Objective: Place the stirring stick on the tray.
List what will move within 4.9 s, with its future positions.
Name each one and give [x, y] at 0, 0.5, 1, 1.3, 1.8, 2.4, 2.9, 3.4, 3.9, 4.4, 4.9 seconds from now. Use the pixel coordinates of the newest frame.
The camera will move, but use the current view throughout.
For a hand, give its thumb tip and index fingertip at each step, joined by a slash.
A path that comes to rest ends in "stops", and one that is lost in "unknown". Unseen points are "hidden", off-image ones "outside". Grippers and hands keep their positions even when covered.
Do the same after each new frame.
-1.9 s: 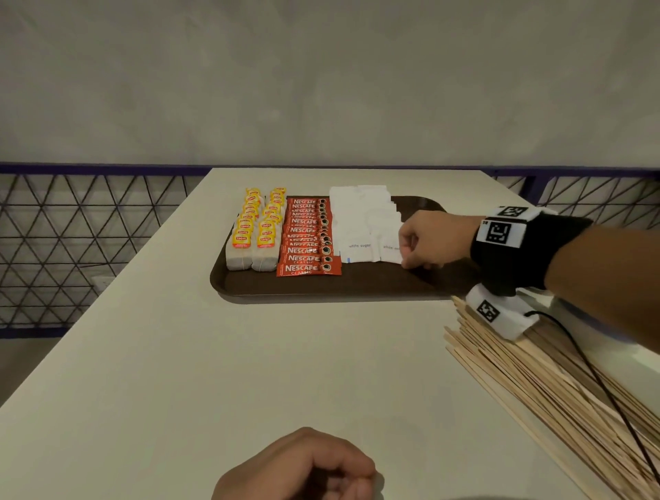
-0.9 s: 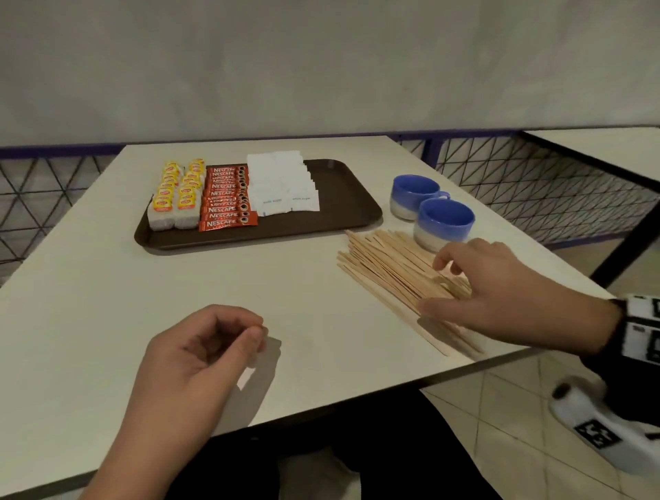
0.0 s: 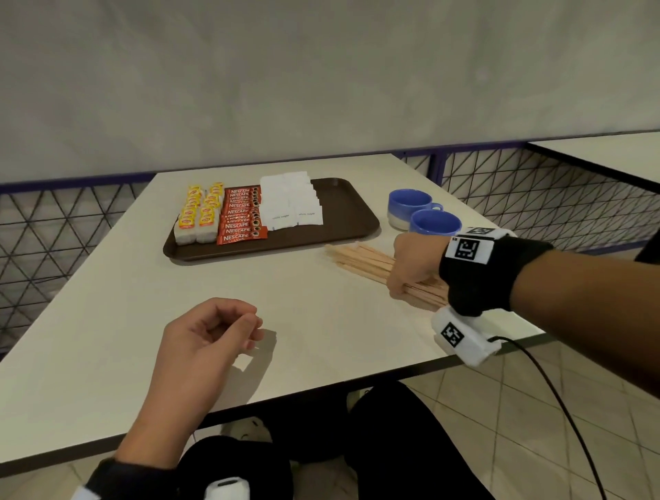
bundle of wooden stirring sticks: [390, 273] [345, 279] [312, 290] [309, 292] [311, 292] [300, 302] [305, 294] [298, 189] [275, 219] [257, 232] [244, 233]
left hand: [248, 321]/[256, 317] [248, 319]/[256, 318] [248, 319]/[255, 318] [247, 318]/[255, 316] [233, 314]/[242, 312] [202, 306]/[210, 305] [198, 305]/[206, 304] [231, 297]/[236, 292] [213, 297]/[270, 289] [208, 304]/[260, 287] [208, 306]/[253, 288]
right hand: [394, 291]/[400, 270] [358, 288]/[355, 278] [325, 295]/[326, 290] [317, 297]/[318, 300] [323, 292]/[324, 297] [313, 302]/[317, 298] [317, 295]/[324, 295] [282, 221]/[276, 217] [234, 233]/[237, 223] [208, 253]/[217, 245] [198, 237]/[203, 231]

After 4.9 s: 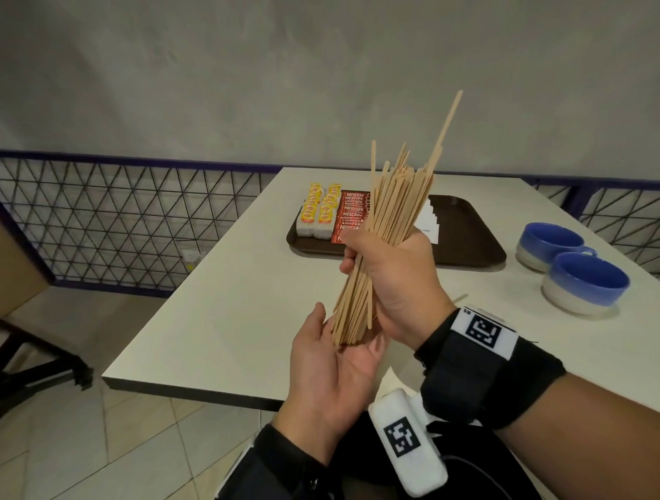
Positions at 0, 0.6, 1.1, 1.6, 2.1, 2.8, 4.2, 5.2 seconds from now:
bundle of wooden stirring sticks: [384, 242] [372, 249] [367, 252] [359, 254] [375, 251] [371, 266] [427, 292] [375, 250]
left hand: [330, 302]/[372, 295] [344, 316]/[374, 297] [341, 309]/[373, 292] [344, 305]/[376, 286] [344, 300]/[387, 292] [329, 301]/[372, 291] [313, 302]/[365, 298] [311, 301]/[375, 296]
right hand: [342, 237]/[348, 232] [335, 224]/[349, 219] [325, 250]/[337, 232] [317, 275]/[325, 266] [331, 239]/[342, 235] [326, 255]/[341, 243] [427, 295]/[418, 296] [322, 255]/[332, 258]

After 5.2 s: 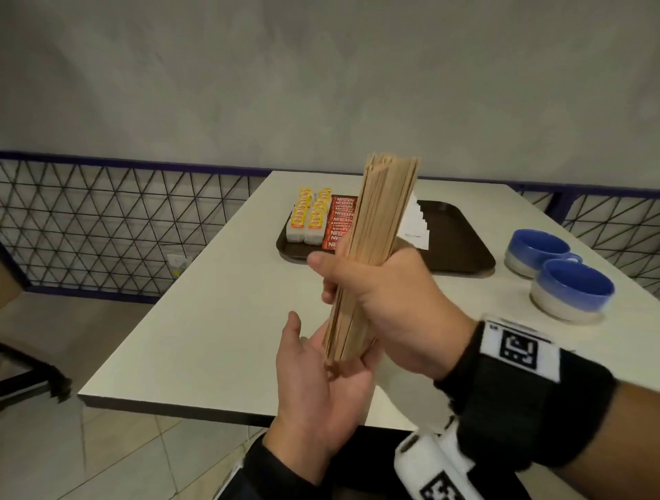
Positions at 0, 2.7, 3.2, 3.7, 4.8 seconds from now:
bundle of wooden stirring sticks: [369, 260] [379, 281] [473, 225] hidden hidden
right hand: [314, 265]/[325, 268] [334, 282]/[344, 295] [449, 241]/[457, 238] unknown

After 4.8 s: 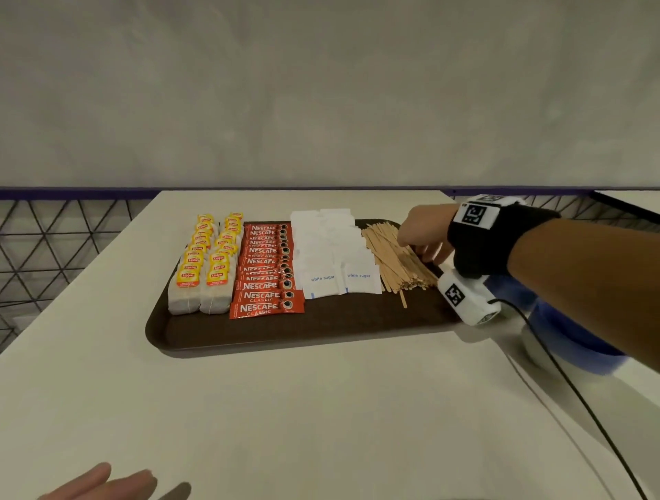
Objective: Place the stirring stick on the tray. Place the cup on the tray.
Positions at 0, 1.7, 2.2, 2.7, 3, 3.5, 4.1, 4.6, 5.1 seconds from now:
brown serving tray: [307, 283] [307, 283] [307, 283] [307, 283] [307, 283] [307, 283] [307, 283] [315, 269] [301, 226]

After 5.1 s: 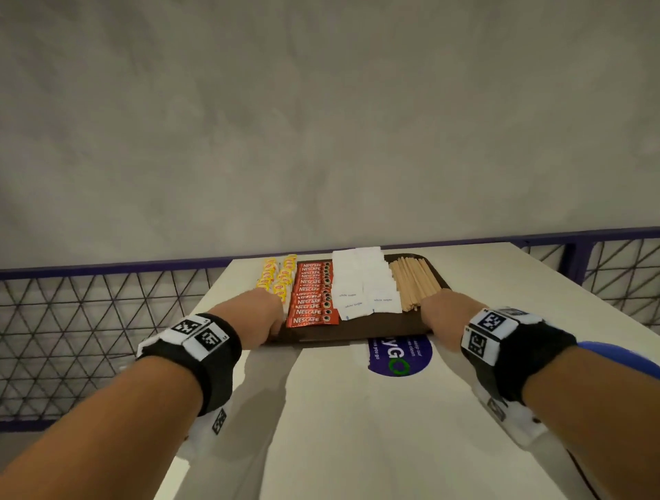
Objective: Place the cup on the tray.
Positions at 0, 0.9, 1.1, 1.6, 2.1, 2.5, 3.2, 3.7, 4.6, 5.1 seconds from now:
brown serving tray: [353, 299] [360, 287] stops
blue and white cup: outside outside outside outside outside [597, 335] [526, 274] [501, 256] [474, 247] [469, 246]
blue and white cup: [619, 357] [619, 357] [619, 357] [619, 357] outside [584, 391] [513, 314] [497, 294] [470, 277] [470, 276]
left hand: [265, 328]/[275, 335] [297, 320]/[297, 321] [295, 319]/[295, 323] [364, 297]/[352, 305] outside [619, 418]/[618, 422] [549, 318]/[521, 282] [538, 301]/[504, 276] [491, 277]/[471, 264] [494, 279]/[467, 261]
right hand: [431, 330]/[433, 325] [439, 311]/[440, 312] [437, 312]/[441, 311] [578, 303]/[558, 293] outside [622, 341]/[596, 342] [558, 280]/[534, 261] [502, 262]/[498, 268] [489, 255]/[489, 262] [478, 246]/[481, 250]

